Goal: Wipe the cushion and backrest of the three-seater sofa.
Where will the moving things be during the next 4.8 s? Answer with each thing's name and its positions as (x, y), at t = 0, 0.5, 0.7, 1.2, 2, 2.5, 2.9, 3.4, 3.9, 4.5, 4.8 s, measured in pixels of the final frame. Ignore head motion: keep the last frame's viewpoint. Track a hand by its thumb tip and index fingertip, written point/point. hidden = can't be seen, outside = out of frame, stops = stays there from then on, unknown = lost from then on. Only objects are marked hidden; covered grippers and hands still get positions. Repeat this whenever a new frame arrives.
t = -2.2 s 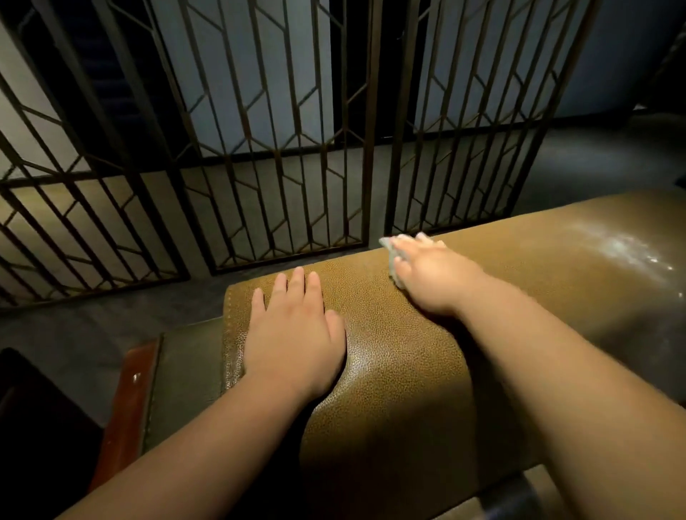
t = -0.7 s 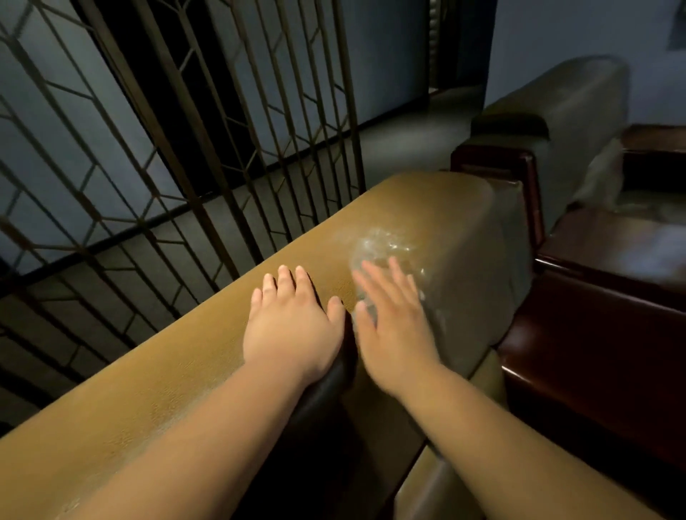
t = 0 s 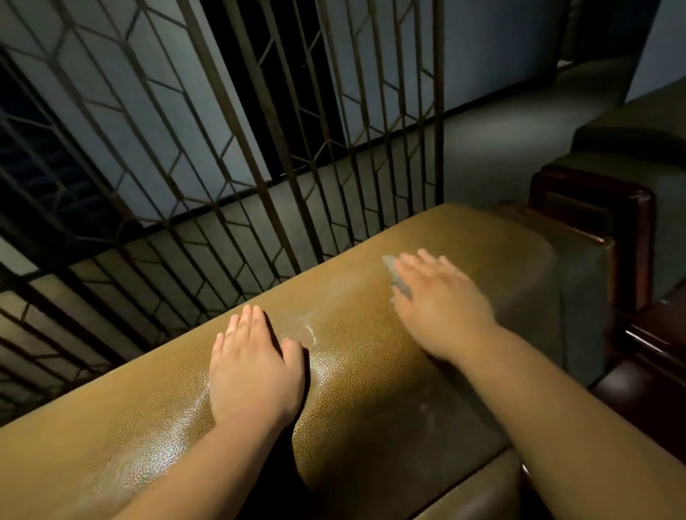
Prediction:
small grey cloth: (401, 279) (376, 258) (302, 313) (290, 322) (321, 277) (415, 236) (439, 231) (485, 264) (488, 301) (569, 313) (528, 364)
left hand: (285, 334)/(257, 306) (284, 338)/(259, 312) (281, 338)/(261, 313) (282, 335)/(262, 305) (271, 322)/(249, 304) (412, 254)/(383, 231) (423, 247)/(395, 223) (426, 246)/(405, 223) (430, 244)/(413, 220) (518, 284)/(525, 243) (524, 288)/(531, 246)
right hand: (395, 289)/(393, 253) (368, 262)/(369, 235) (288, 330)/(278, 302) (298, 319)/(276, 295) (310, 289)/(306, 262) (407, 240)/(398, 221) (433, 240)/(423, 214) (466, 283)/(477, 242) (466, 306)/(517, 279) (558, 307)/(595, 301) (507, 355)/(552, 360)

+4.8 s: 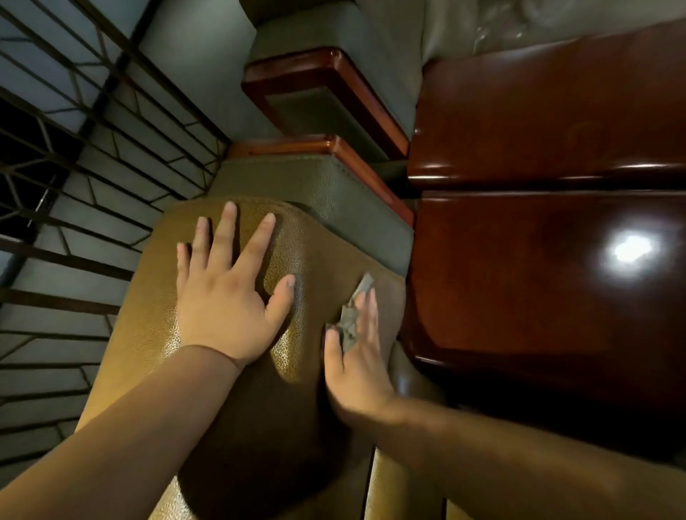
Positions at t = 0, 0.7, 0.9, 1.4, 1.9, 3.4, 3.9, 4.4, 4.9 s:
small grey cloth: (349, 315) (397, 277) (378, 342) (363, 370) (269, 496) (370, 377) (333, 370) (555, 438) outside
left hand: (288, 270)/(265, 215) (294, 272)/(264, 214) (292, 273)/(261, 213) (287, 280)/(262, 218) outside/(186, 490) (290, 411)/(253, 350) (295, 411)/(259, 354) (305, 411)/(256, 351) outside
right hand: (328, 328)/(365, 289) (388, 274)/(413, 263) (360, 345)/(389, 318) (347, 378)/(365, 348) outside/(276, 441) (353, 390)/(378, 350) (315, 392)/(335, 336) (510, 390)/(501, 382) outside

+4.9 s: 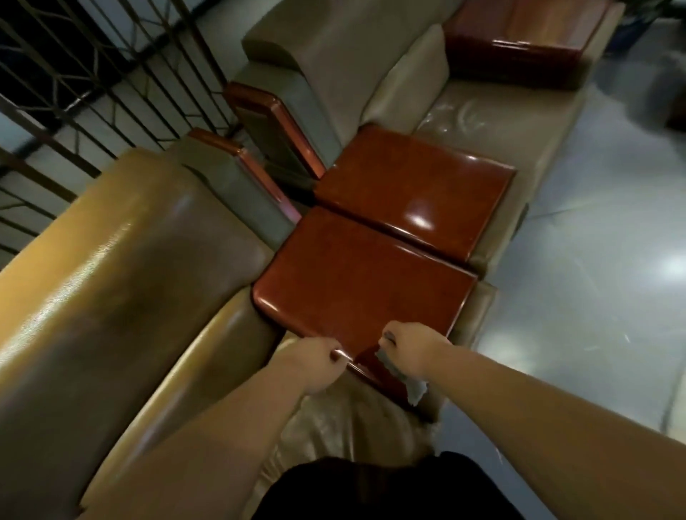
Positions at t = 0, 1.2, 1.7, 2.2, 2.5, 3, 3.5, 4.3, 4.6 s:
small grey cloth: (407, 382) (544, 388) outside outside outside outside (588, 94) (495, 177) (510, 181)
left hand: (348, 357)/(340, 353) (438, 367)/(427, 344) (581, 320)/(551, 309) (631, 208)/(592, 207) (628, 137)/(595, 144) (579, 97)/(553, 109) (555, 121)/(535, 132) (502, 164)/(486, 164) (502, 166)/(485, 164)
right hand: (383, 345)/(388, 342) (496, 357)/(512, 337) (669, 331)/(671, 325) outside outside (684, 53)/(684, 57) (573, 82)/(573, 94) (500, 190)/(482, 174) (510, 180)/(493, 169)

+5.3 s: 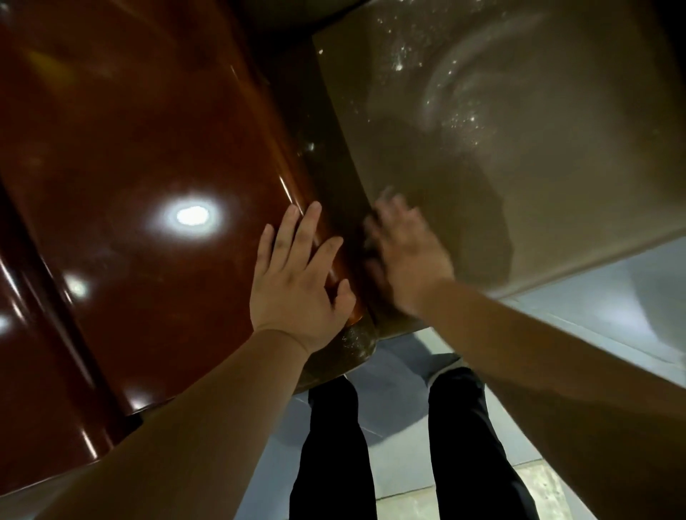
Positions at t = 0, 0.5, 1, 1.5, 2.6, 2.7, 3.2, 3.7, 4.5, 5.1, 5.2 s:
small grey cloth: (377, 231) (425, 244) (449, 249) (566, 207) (636, 154) (537, 197) (521, 163) (483, 155) (561, 33) (492, 62) (471, 109)
left hand: (341, 277)/(334, 236) (341, 282)/(335, 243) (346, 279)/(336, 244) (360, 261)/(341, 249) (513, 229)/(501, 177) (511, 230)/(497, 178) (425, 216)/(386, 182) (428, 214)/(389, 179) (409, 164)/(367, 132) (412, 162)/(368, 134) (410, 155)/(367, 132)
right hand: (372, 260)/(368, 214) (416, 264)/(431, 222) (439, 260)/(454, 216) (553, 226)/(593, 182) (621, 169)/(651, 129) (544, 214)/(543, 170) (506, 196)/(507, 146) (497, 184)/(465, 157) (552, 42)/(579, 2) (482, 103)/(479, 55) (482, 146)/(456, 103)

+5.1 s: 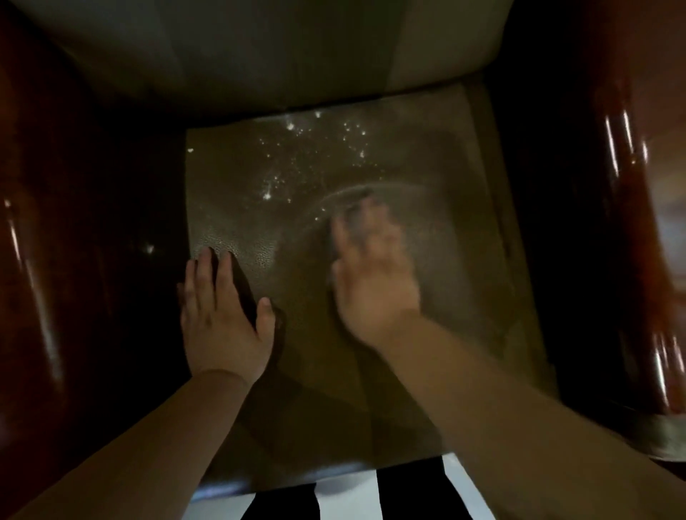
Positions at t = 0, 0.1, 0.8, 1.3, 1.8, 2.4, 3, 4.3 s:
small grey cloth: (356, 222) (327, 262) (465, 133) (444, 106) (403, 116) (316, 161) (313, 153) (206, 198)
left hand: (261, 295)/(219, 252) (257, 290)/(216, 250) (275, 234)/(219, 208) (273, 236)/(219, 211) (275, 241)/(220, 215) (276, 243)/(220, 215) (277, 242)/(219, 215) (235, 275)/(183, 241)
right hand: (339, 259)/(346, 210) (333, 302)/(310, 253) (463, 141)/(487, 112) (435, 118)/(461, 90) (397, 128)/(415, 101) (332, 162)/(318, 126) (337, 149)/(313, 111) (242, 202)/(190, 170)

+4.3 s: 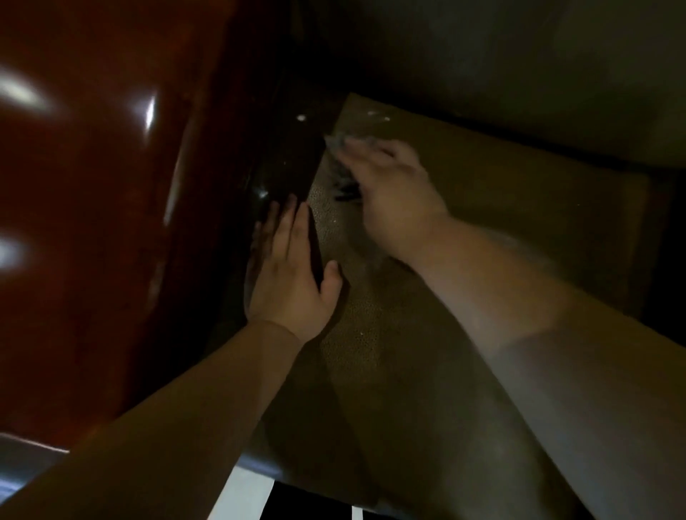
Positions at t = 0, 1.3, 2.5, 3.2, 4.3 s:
small grey cloth: (343, 172) (303, 210) (371, 124) (266, 195) (266, 227)
left hand: (334, 260)/(301, 202) (290, 293)/(249, 241) (297, 297)/(252, 247) (298, 297)/(253, 246) (270, 348)/(222, 316)
right hand: (374, 192)/(344, 137) (322, 227)/(313, 193) (386, 134)/(386, 98) (282, 209)/(271, 176) (290, 230)/(269, 201)

